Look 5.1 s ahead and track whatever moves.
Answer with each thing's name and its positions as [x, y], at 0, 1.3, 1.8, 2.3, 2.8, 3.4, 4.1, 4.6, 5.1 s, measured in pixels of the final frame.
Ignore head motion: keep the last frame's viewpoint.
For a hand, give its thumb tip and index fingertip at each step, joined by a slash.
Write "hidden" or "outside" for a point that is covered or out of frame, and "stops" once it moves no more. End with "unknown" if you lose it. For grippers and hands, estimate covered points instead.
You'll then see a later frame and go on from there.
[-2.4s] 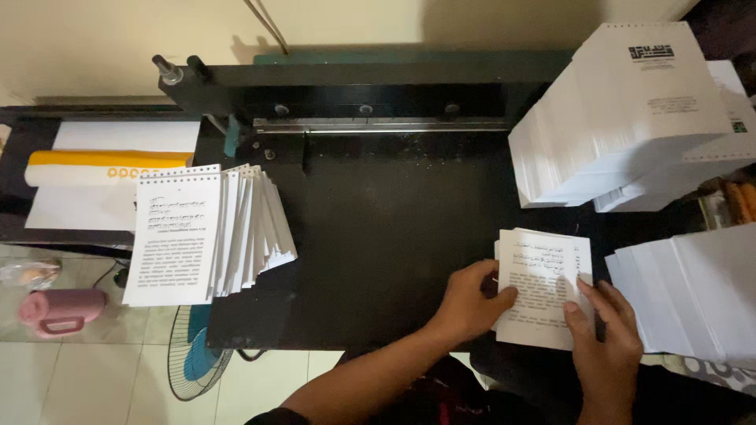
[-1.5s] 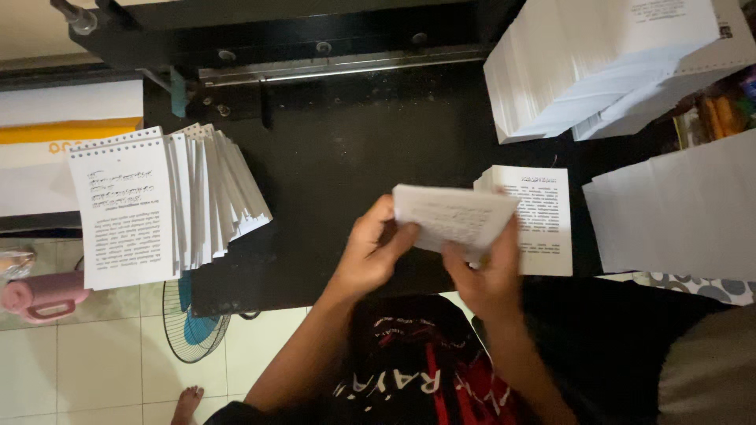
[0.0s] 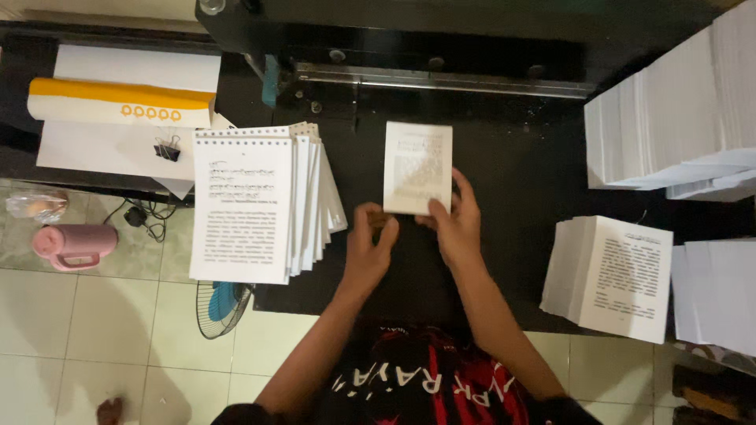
bundle of printed pages: [418, 168] [388, 112] [388, 112] [440, 202] [424, 272] [238, 192] [235, 204] stops
left hand: [394, 225]/[386, 221] [417, 253]/[411, 235] [412, 252]/[407, 235] [374, 255]/[413, 223] [407, 363]/[452, 286] [295, 215]/[206, 195] [381, 222]/[310, 193] [606, 288]/[586, 252] [605, 282]/[596, 254]
right hand: [434, 209]/[455, 178] [400, 138]/[423, 115] [400, 141]/[422, 117] [465, 250]/[494, 198] [464, 312]/[478, 247] [519, 306]/[494, 290] unknown

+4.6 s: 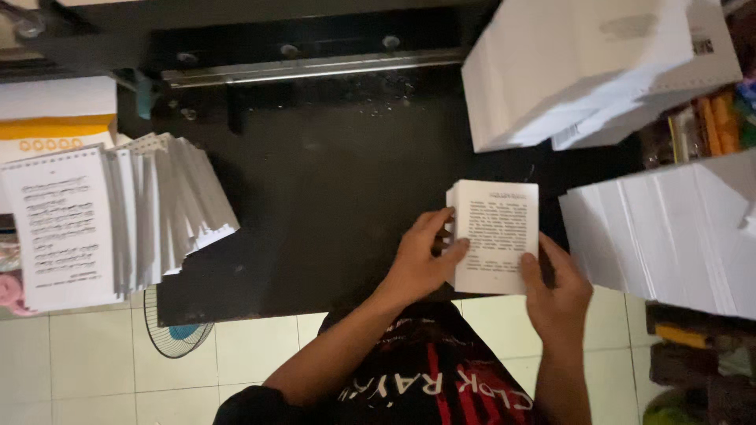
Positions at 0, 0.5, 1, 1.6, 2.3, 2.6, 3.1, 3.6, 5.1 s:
bundle of printed pages: [496, 236] [493, 235] [491, 235] [362, 211] [344, 227] [347, 221] [281, 178] [251, 118] [252, 103]
left hand: [464, 248]/[453, 215] [464, 242]/[458, 216] [457, 241]/[451, 222] [330, 236]/[328, 223] [326, 237]/[314, 235] [322, 236]/[317, 227] [280, 222]/[272, 203] [283, 270]/[269, 237] [291, 273]/[281, 236]
right hand: [529, 264]/[541, 240] [517, 267]/[534, 241] [510, 269]/[527, 243] [374, 240]/[412, 187] [354, 236]/[355, 230] [349, 235]/[362, 223] [304, 223]/[326, 181] [267, 154]/[289, 120] [264, 126]/[285, 95]

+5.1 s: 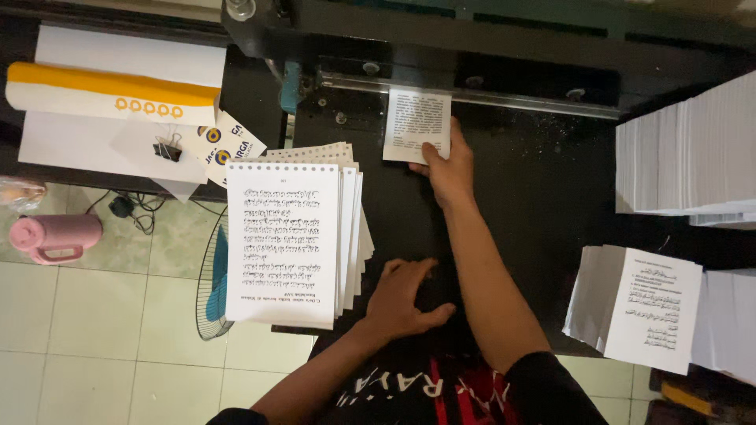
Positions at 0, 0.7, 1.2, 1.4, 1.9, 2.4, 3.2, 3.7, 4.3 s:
bundle of printed pages: [418, 124] [485, 286] [294, 265] [289, 236] [280, 244] stops
bundle of printed pages: [652, 311] [652, 311] [652, 311] [652, 311] [652, 311] [655, 312] [588, 286] [529, 279] [516, 268]
left hand: [454, 314]/[439, 270] [467, 335]/[505, 283] [382, 301]/[290, 288] [356, 251]/[273, 242] [612, 320]/[602, 283] [646, 323]/[634, 298] [568, 304]/[576, 294] [523, 295]/[525, 285] [504, 279]/[500, 269]
right hand: [428, 150]/[453, 123] [511, 325]/[540, 275] [718, 365]/[696, 336] outside [699, 360]/[723, 344] [684, 355]/[716, 338] [611, 332]/[696, 296] [528, 293]/[548, 279] [518, 278]/[531, 273]

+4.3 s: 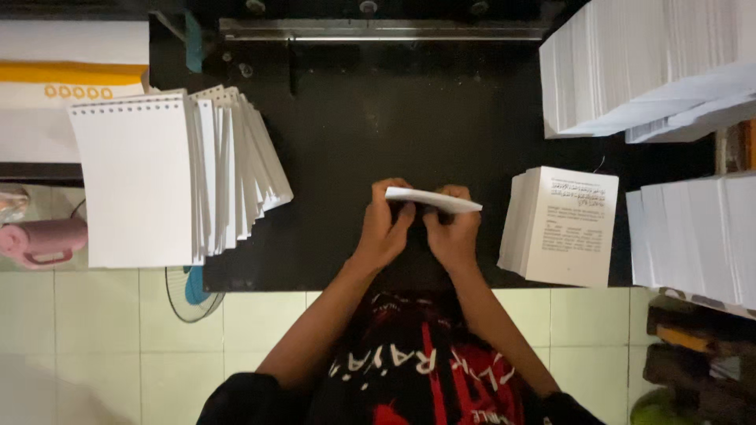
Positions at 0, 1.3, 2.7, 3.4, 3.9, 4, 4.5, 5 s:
bundle of printed pages: [433, 199] [416, 171] [389, 215] [320, 80] [322, 63] stops
left hand: [409, 207]/[402, 197] [383, 176]/[383, 166] [352, 198]/[352, 177] [360, 239]/[343, 211] [371, 251]/[358, 218] [371, 251]/[358, 219] [369, 248]/[357, 218] [368, 245]/[358, 220]
right hand: [433, 209]/[442, 200] [441, 184]/[447, 180] [424, 234]/[423, 198] [338, 115]/[360, 88] [335, 89]/[361, 61] stops

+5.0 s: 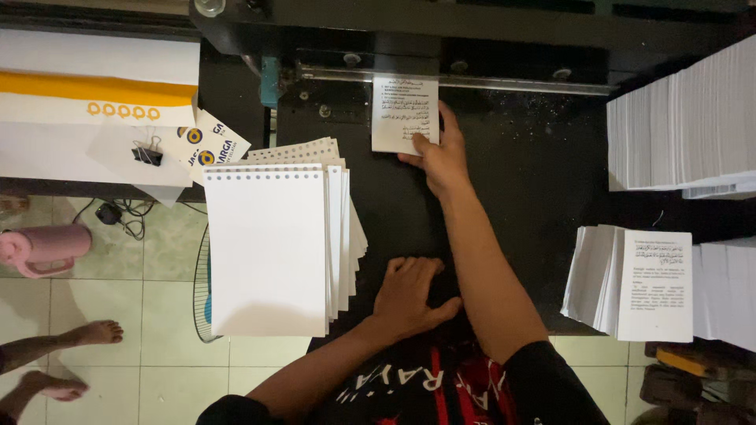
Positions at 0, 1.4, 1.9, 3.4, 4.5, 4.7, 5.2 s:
bundle of printed pages: [405, 114] [511, 317] [289, 229] [272, 259] stops
bundle of printed pages: [656, 286] [656, 286] [656, 286] [601, 269] [507, 253] [507, 246] [459, 193]
left hand: [461, 305]/[444, 275] [514, 422]/[550, 317] [366, 262]/[276, 253] [614, 293]/[607, 269] [503, 272]/[503, 268] [494, 269]/[492, 258] [451, 233]/[444, 229]
right hand: [418, 142]/[445, 111] [564, 366]/[582, 299] [717, 332]/[729, 326] [710, 337]/[738, 328] [509, 265]/[518, 262] [508, 270]/[523, 255] [487, 237]/[505, 203]

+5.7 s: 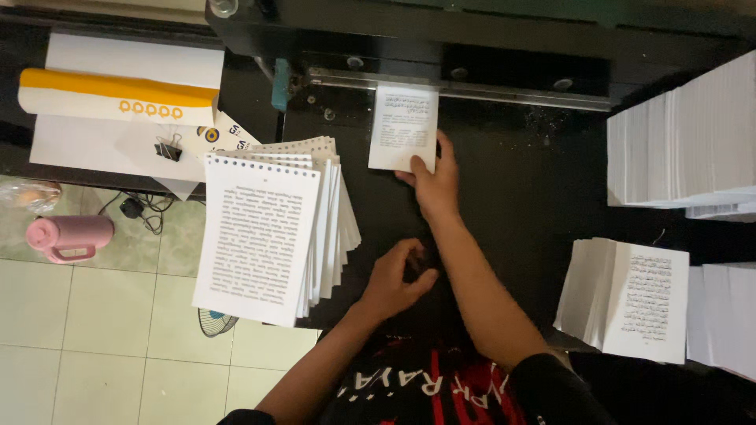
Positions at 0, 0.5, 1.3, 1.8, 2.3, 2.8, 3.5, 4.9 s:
bundle of printed pages: [404, 128] [402, 121] [404, 120] [447, 207] [459, 341] [257, 223] [257, 237] [257, 237]
bundle of printed pages: [646, 302] [646, 302] [646, 302] [646, 302] [646, 302] [646, 302] [633, 302] [500, 259]
left hand: [436, 278]/[423, 257] [448, 280]/[438, 260] [447, 277]/[438, 264] [400, 259]/[421, 236] outside/[467, 310] [324, 243]/[246, 230] [624, 307]/[608, 278] [494, 280]/[499, 270]
right hand: [417, 163]/[439, 138] [415, 146]/[440, 123] [415, 148]/[441, 123] [465, 249]/[494, 207] [578, 358]/[563, 295] [705, 340]/[708, 337] [679, 333]/[699, 320] [509, 282]/[525, 263]

